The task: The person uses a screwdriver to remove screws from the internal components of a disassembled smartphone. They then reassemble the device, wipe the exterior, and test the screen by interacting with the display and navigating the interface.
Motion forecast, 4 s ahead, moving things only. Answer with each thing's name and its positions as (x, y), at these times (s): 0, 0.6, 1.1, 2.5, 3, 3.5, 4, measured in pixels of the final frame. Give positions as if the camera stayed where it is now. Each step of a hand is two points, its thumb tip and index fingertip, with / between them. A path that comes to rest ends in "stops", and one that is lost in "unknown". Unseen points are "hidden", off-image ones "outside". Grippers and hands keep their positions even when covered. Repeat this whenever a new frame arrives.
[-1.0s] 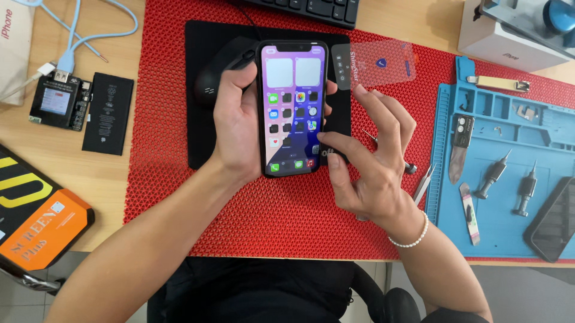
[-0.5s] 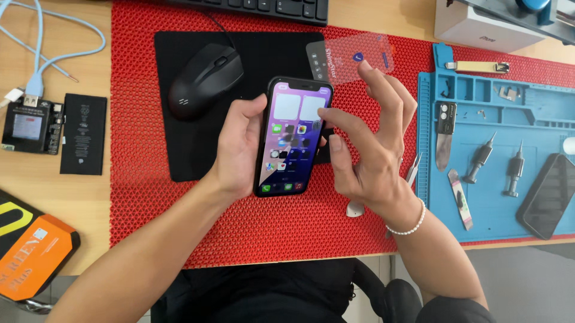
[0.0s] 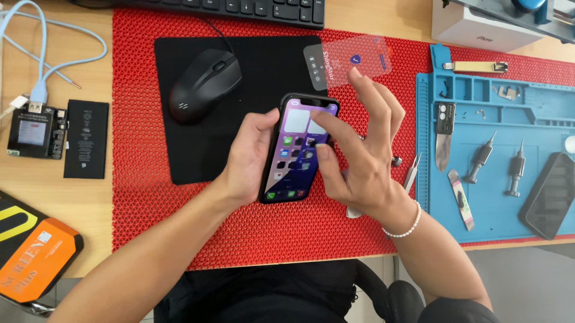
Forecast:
black smartphone with lit screen: (297, 149) (287, 134) (279, 130) (269, 119) (274, 120) (270, 120) (248, 114)
left hand: (274, 116)/(320, 126) (260, 99)/(312, 110) (249, 89)/(307, 104) (231, 78)/(298, 88) (234, 82)/(294, 85) (232, 80)/(302, 86) (205, 76)/(277, 79)
right hand: (322, 148)/(315, 120) (279, 201)/(269, 172) (287, 190)/(278, 151) (297, 178)/(289, 155) (290, 181)/(282, 160) (301, 174)/(293, 149) (273, 203)/(267, 172)

